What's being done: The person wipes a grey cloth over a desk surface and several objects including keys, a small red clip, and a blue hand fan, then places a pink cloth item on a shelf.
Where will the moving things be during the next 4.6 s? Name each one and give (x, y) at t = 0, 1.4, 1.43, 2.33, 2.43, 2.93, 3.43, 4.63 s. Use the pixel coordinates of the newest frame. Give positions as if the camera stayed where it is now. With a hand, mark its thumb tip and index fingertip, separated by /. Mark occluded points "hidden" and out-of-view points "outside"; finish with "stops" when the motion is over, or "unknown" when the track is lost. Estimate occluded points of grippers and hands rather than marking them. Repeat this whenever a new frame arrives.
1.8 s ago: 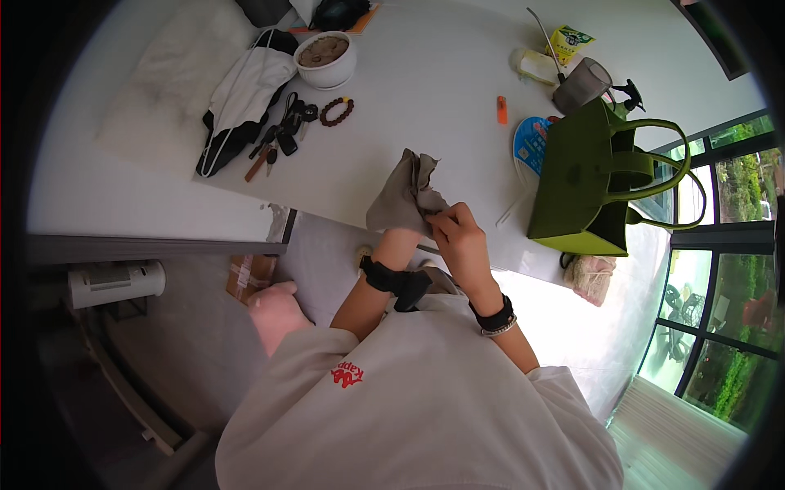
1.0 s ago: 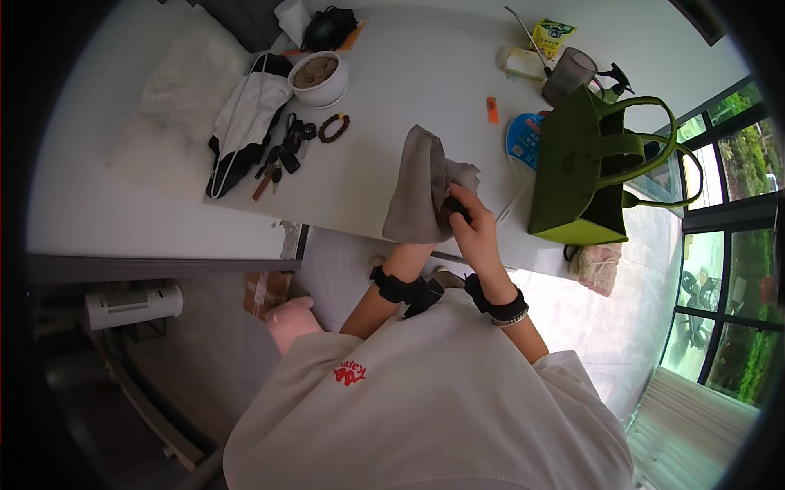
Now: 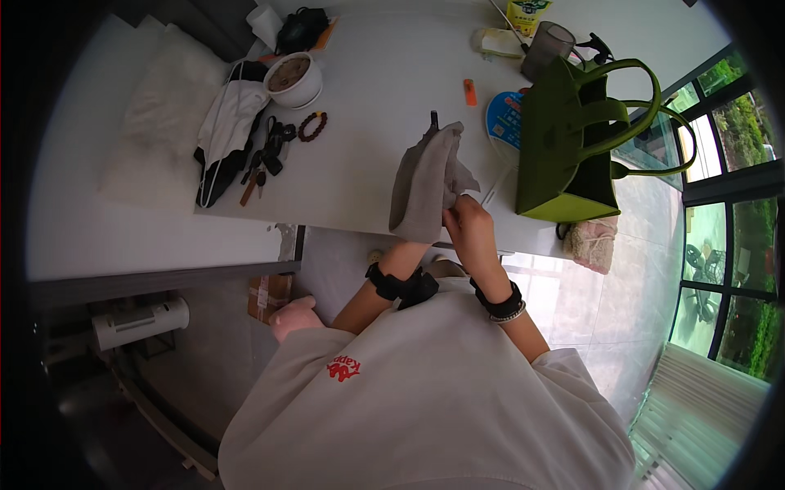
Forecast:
grey cloth: (429, 181) (406, 195) (406, 193) (388, 195) (375, 192) (382, 190) (332, 196) (260, 186)
black pen: (434, 122) hidden hidden (439, 231) (431, 225) (424, 201) (388, 227) (303, 199)
left hand: (428, 172)/(431, 155) (400, 175)/(410, 156) (405, 173)/(414, 155) (401, 175)/(397, 176) (372, 165)/(378, 171) (374, 166)/(382, 168) (309, 173)/(320, 172) (260, 158)/(268, 160)
right hand: (441, 210)/(449, 206) (442, 236)/(443, 219) (431, 242)/(433, 224) (454, 247)/(449, 233) (463, 245)/(460, 231) (457, 209)/(445, 206) (411, 244)/(408, 232) (318, 220)/(318, 207)

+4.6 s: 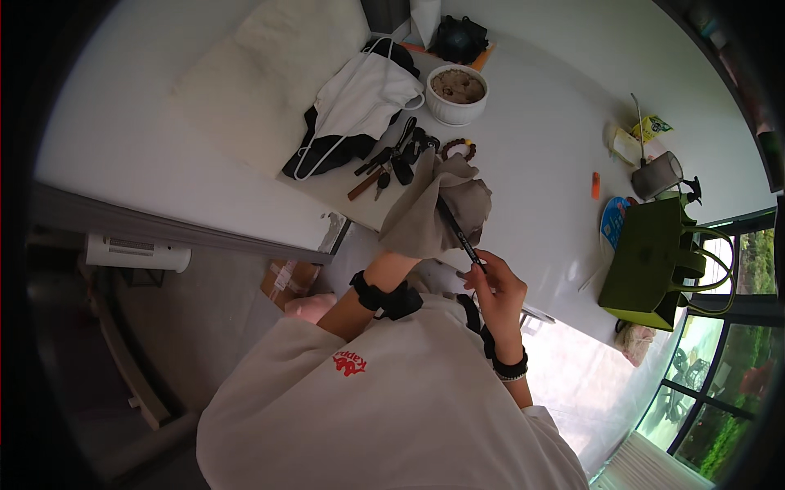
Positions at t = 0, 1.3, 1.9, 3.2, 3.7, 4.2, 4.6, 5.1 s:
grey cloth: (432, 206) (404, 190) (402, 180) (425, 214) (398, 207) (410, 212) (354, 198) (329, 204)
black pen: (461, 236) (414, 216) (419, 230) (465, 230) (488, 210) (469, 233) (525, 215) (478, 217)
left hand: (443, 176)/(456, 184) (415, 231)/(420, 219) (408, 213)/(417, 196) (463, 214)/(463, 186) (411, 182)/(416, 168) (442, 202)/(439, 189) (382, 175)/(378, 165) (347, 184)/(345, 165)
right hand: (473, 265)/(476, 251) (411, 232)/(422, 217) (412, 225)/(420, 215) (470, 221)/(475, 215) (535, 223)/(530, 218) (483, 229)/(481, 224) (549, 233)/(546, 232) (492, 231)/(495, 225)

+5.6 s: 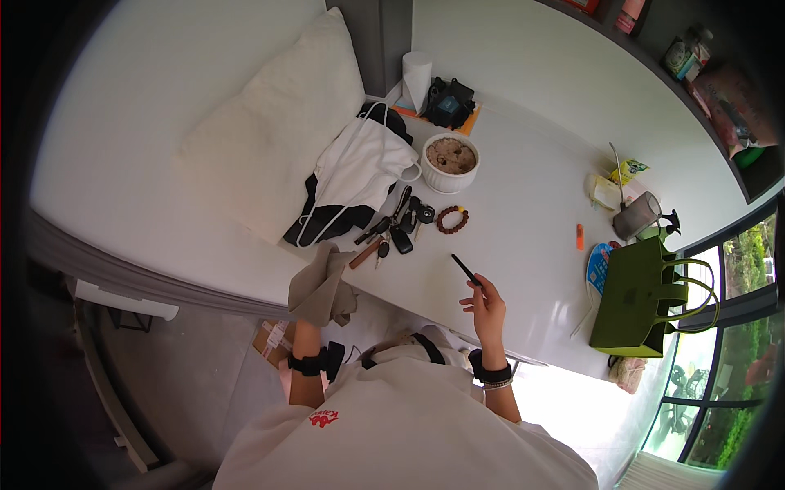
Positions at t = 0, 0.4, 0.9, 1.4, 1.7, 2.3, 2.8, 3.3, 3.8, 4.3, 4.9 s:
grey cloth: (321, 288) (317, 297) (326, 305) (340, 298) (330, 302) (311, 309) (299, 309) (286, 314) (300, 301) (363, 283) (434, 284)
black pen: (467, 272) (442, 259) (470, 266) (549, 196) (575, 108) outside outside hidden hidden hidden hidden
left hand: (339, 259)/(336, 250) (327, 272)/(324, 253) (341, 279)/(338, 272) (357, 276)/(360, 268) (347, 280)/(343, 274) (326, 283)/(324, 277) (310, 282)/(309, 277) (300, 289)/(295, 282) (315, 280)/(317, 269) (379, 266)/(381, 254) (448, 270)/(451, 255)
right hand: (479, 285)/(478, 273) (443, 279)/(444, 264) (474, 279)/(475, 265) (568, 213)/(566, 197) (600, 132)/(596, 115) outside outside outside outside (565, 135)/(546, 128) (575, 270)/(569, 266)

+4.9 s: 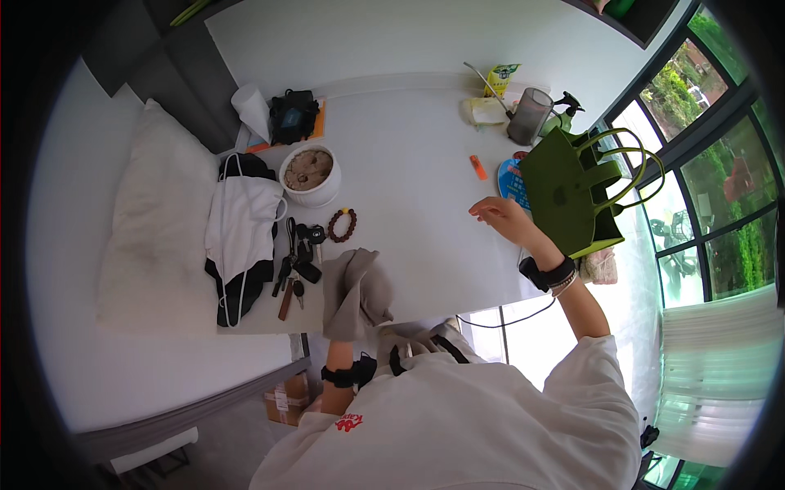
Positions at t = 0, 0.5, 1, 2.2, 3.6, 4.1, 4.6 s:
grey cloth: (356, 294) (380, 286) (405, 268) (463, 238) (429, 267) (412, 274) (378, 287)
orange lighter: (478, 168) (472, 166) (453, 177) (478, 222) (471, 271) (447, 273) (400, 270)
left hand: (359, 275)/(358, 258) (367, 261)/(374, 257) (424, 254)/(412, 232) (466, 203)/(468, 194) (420, 245)/(431, 241) (401, 242)/(407, 234) (378, 259)/(382, 243)
right hand: (482, 208)/(474, 206) (470, 171)/(481, 162) (460, 180)/(451, 183) (478, 242)/(479, 234) (464, 274)/(459, 262) (437, 276)/(427, 260) (402, 263)/(397, 252)

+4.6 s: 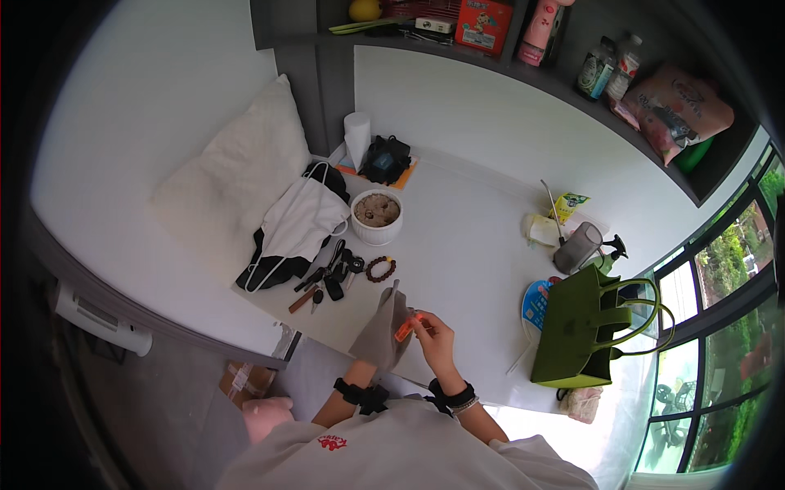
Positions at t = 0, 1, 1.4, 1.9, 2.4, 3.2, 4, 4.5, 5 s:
grey cloth: (383, 331) (312, 309) (319, 318) (370, 335) (373, 336) (375, 332) (398, 322) (435, 280) (461, 229)
orange lighter: (407, 326) (322, 321) (423, 173) (474, 31) (484, 39) hidden hidden hidden hidden
left hand: (395, 308)/(405, 298) (313, 286)/(322, 283) (312, 287)/(321, 283) (382, 328)/(376, 319) (385, 325)/(382, 321) (386, 322)/(384, 313) (418, 352)/(422, 323) (454, 311)/(459, 279) (484, 246)/(477, 219)
right hand: (412, 321)/(413, 311) (328, 325)/(323, 308) (423, 172)/(432, 155) (470, 30)/(477, 23) (483, 40)/(483, 35) (481, 157)/(469, 137) (508, 392)/(515, 375) (497, 390)/(506, 376) (492, 394)/(493, 385)

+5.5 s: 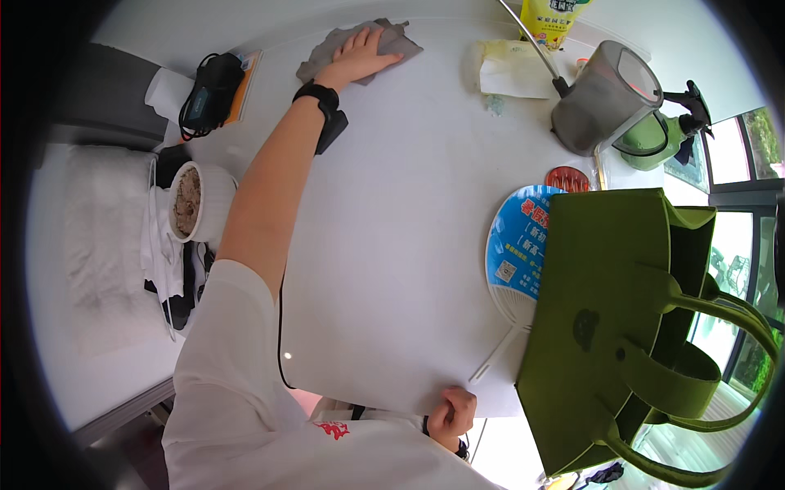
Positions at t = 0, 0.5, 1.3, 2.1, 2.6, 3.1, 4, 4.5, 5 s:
grey cloth: (358, 51) (389, 67) (432, 139) (407, 310) (367, 364) (332, 348) (376, 344) (322, 354) (343, 346)
green tote bag: (607, 325) (607, 325) (607, 325) (607, 325) (607, 325) (607, 325) (607, 325) (598, 306) (567, 356)
left hand: (399, 55)/(377, 25) (429, 78)/(421, 40) (485, 169)/(477, 121) (438, 345)/(452, 314) (379, 385)/(397, 386) (356, 368)/(366, 355) (405, 356)/(407, 328) (351, 363)/(343, 346) (303, 344)/(316, 328)
right hand: (453, 399)/(447, 391) (449, 402)/(443, 399) (466, 388)/(456, 384) (496, 394)/(489, 390) (498, 455)/(494, 452) (506, 457)/(505, 454) (581, 439)/(629, 433) (590, 392)/(609, 387) (593, 463)/(609, 464)

